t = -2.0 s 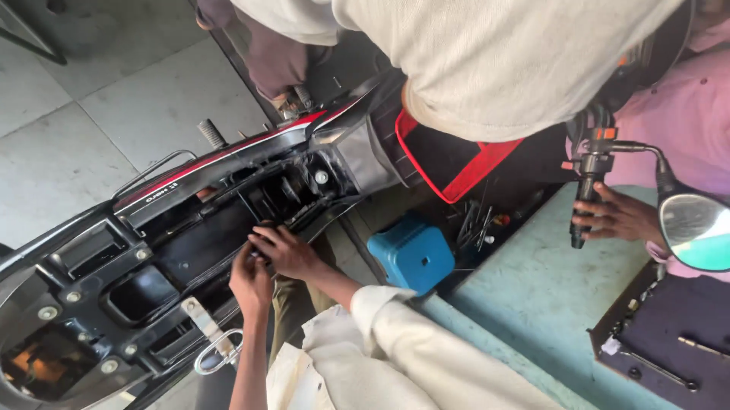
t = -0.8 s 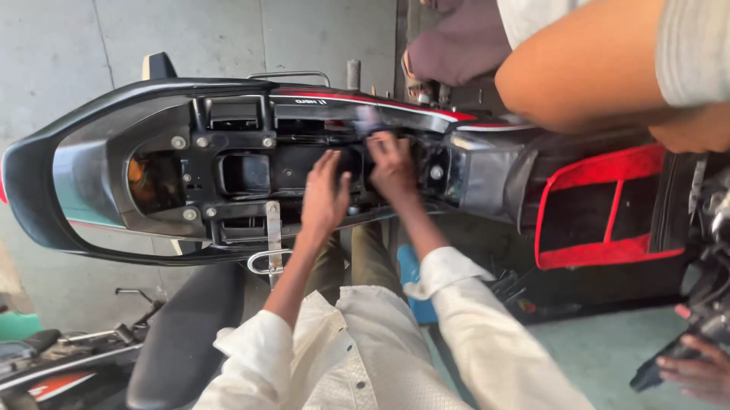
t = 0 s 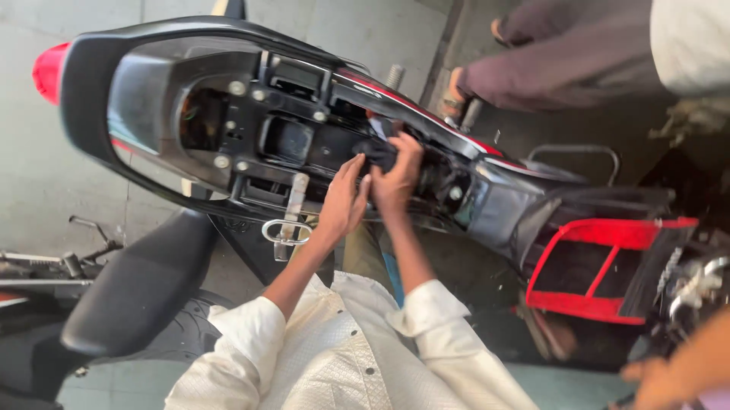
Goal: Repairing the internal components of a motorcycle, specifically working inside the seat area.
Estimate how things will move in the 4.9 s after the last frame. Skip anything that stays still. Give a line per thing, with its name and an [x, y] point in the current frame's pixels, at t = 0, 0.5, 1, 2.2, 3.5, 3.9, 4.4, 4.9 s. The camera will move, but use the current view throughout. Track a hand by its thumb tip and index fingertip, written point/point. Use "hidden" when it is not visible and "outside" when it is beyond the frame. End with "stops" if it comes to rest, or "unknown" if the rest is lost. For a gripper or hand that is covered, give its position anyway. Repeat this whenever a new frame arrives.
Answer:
dark cleaning rag with white label: [379, 151] [342, 125] [340, 127] [328, 151] [381, 203] [413, 197] [403, 192] [435, 217]
left hand: [368, 178]/[361, 155] [349, 150]/[337, 142] [349, 152]/[336, 145] [336, 235]/[326, 221] [364, 241]/[355, 226] [395, 226]/[388, 213] [397, 232]/[388, 220] [426, 226]/[429, 205]
right hand: [385, 157]/[397, 137] [347, 135]/[340, 115] [344, 147]/[334, 121] [323, 161]/[318, 136] [364, 206]/[364, 193] [417, 213]/[414, 201] [392, 225]/[385, 213] [435, 232]/[438, 210]

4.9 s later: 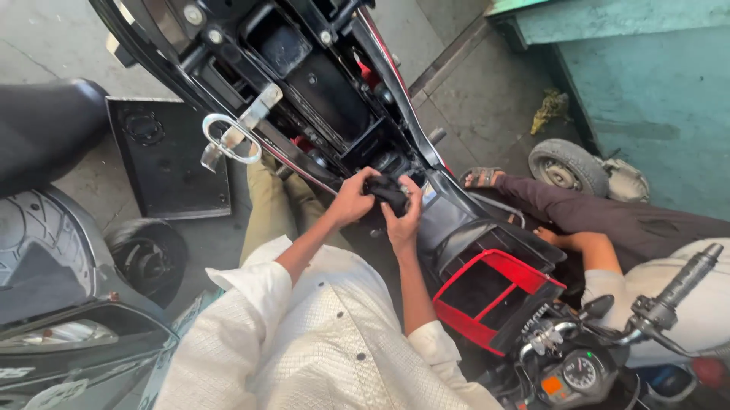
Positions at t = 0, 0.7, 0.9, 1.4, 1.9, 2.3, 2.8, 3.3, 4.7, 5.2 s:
dark cleaning rag with white label: [388, 191] [388, 99] [401, 119] [372, 112] [355, 181] [343, 169] [358, 215] [305, 154] [338, 159] [320, 154]
left hand: [374, 199]/[384, 179] [376, 120]/[381, 96] [399, 146]/[403, 135] [366, 139]/[368, 124] [350, 197]/[352, 186] [334, 189]/[336, 175] [350, 222]/[356, 211] [246, 159]/[255, 141] [194, 129]/[197, 86] [198, 136]/[203, 97]
right hand: [383, 205]/[396, 183] [360, 116]/[379, 93] [391, 144]/[408, 126] [360, 132]/[368, 117] [341, 200]/[349, 185] [333, 189]/[332, 173] [351, 223]/[357, 210] [309, 156]/[317, 142] [323, 162]/[327, 150] [324, 158]/[323, 143]

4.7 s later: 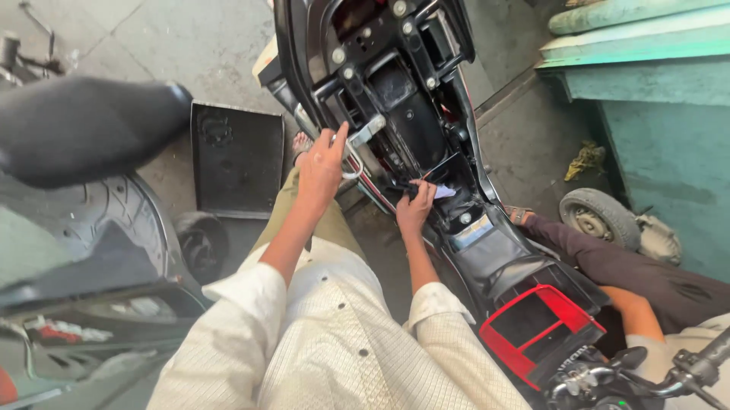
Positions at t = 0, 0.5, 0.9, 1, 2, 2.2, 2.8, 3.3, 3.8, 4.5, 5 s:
dark cleaning rag with white label: [422, 190] [404, 183] [395, 172] [366, 169] outside [308, 11] [322, 3] [419, 75] [453, 68] [330, 84] [355, 75]
left hand: [332, 155]/[344, 123] [330, 160]/[345, 132] [333, 158]/[344, 138] [333, 157]/[338, 137] outside outside outside outside outside [310, 63]/[353, 85] [346, 68]/[366, 77]
right hand: [407, 191]/[414, 182] [405, 188]/[409, 175] [404, 176]/[415, 157] [369, 171]/[385, 153] outside [312, 39]/[314, 11] outside [426, 91]/[441, 84] [426, 68]/[430, 63] [334, 87]/[347, 71] [364, 79]/[379, 83]

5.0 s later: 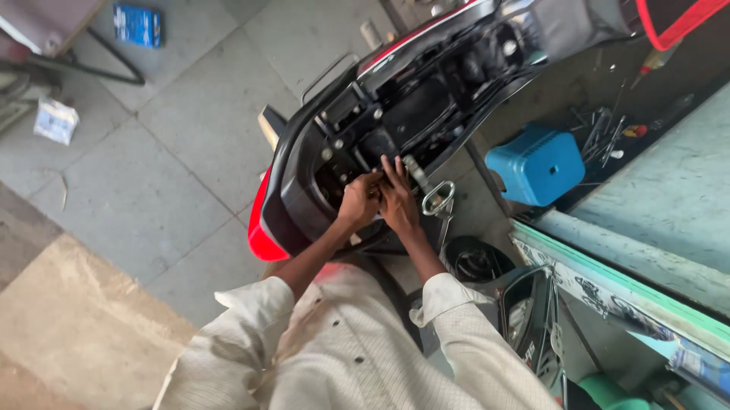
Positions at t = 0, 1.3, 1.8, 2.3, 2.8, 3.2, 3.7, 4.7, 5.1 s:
dark cleaning rag with white label: [380, 184] hidden hidden hidden [386, 202] hidden hidden [362, 114] [356, 128]
left hand: [374, 191]/[378, 171] [356, 242]/[368, 221] [350, 240]/[360, 228] [350, 241]/[364, 225] [387, 214]/[381, 172] [389, 177]/[395, 169] [388, 182]/[397, 158] [331, 194]/[333, 176] [313, 190]/[319, 169]
right hand: [384, 180]/[386, 164] [450, 181]/[458, 180] [447, 176]/[440, 189] [451, 174]/[442, 191] [394, 212]/[394, 192] [405, 158]/[396, 156] [392, 170]/[397, 155] [367, 143]/[352, 125] [328, 151]/[318, 139]

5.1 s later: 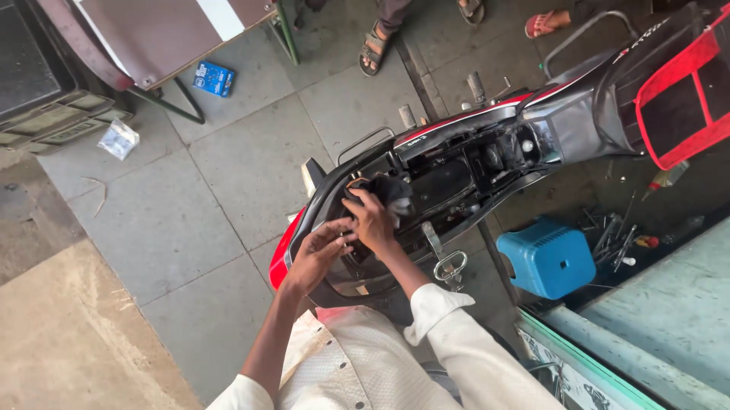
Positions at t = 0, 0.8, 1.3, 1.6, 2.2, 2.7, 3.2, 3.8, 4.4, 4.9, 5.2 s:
dark cleaning rag with white label: [388, 191] [386, 259] [370, 183] [362, 258] [360, 319] [430, 252] [368, 307] [333, 289] stops
left hand: [343, 238]/[351, 221] [329, 261]/[328, 237] [302, 261]/[305, 240] [308, 267]/[315, 248] [348, 320]/[371, 298] [410, 235]/[425, 221] [349, 309]/[368, 287] [336, 299]/[336, 278] stops
right hand: [359, 207]/[352, 195] [385, 276]/[374, 267] [378, 176]/[373, 166] [366, 267]/[360, 254] [356, 339]/[363, 315] [417, 358]/[428, 344] [378, 313]/[385, 283] [420, 252]/[413, 248] [419, 248]/[415, 249] [433, 244]/[435, 236] [422, 231]/[424, 226]

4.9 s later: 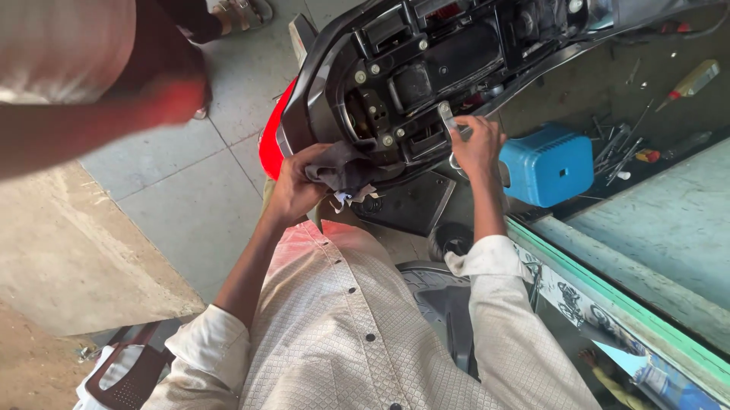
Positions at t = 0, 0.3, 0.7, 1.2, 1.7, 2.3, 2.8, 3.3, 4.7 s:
dark cleaning rag with white label: [340, 170] [341, 169] [340, 167] [408, 166] [408, 115] [389, 133] [418, 68] [469, 77] [313, 54]
left hand: [342, 182]/[345, 154] [338, 178]/[343, 152] [339, 177]/[343, 154] [398, 171]/[403, 134] [401, 148]/[404, 113] [355, 151]/[360, 112] [329, 146]/[339, 127] [314, 138]/[324, 120] outside
right hand: [453, 131]/[457, 121] [443, 114]/[447, 107] [442, 109]/[444, 104] [411, 163]/[404, 145] [420, 134]/[419, 110] [389, 129]/[383, 119] [432, 65]/[425, 53] [480, 93]/[478, 84] [273, 91]/[274, 76]

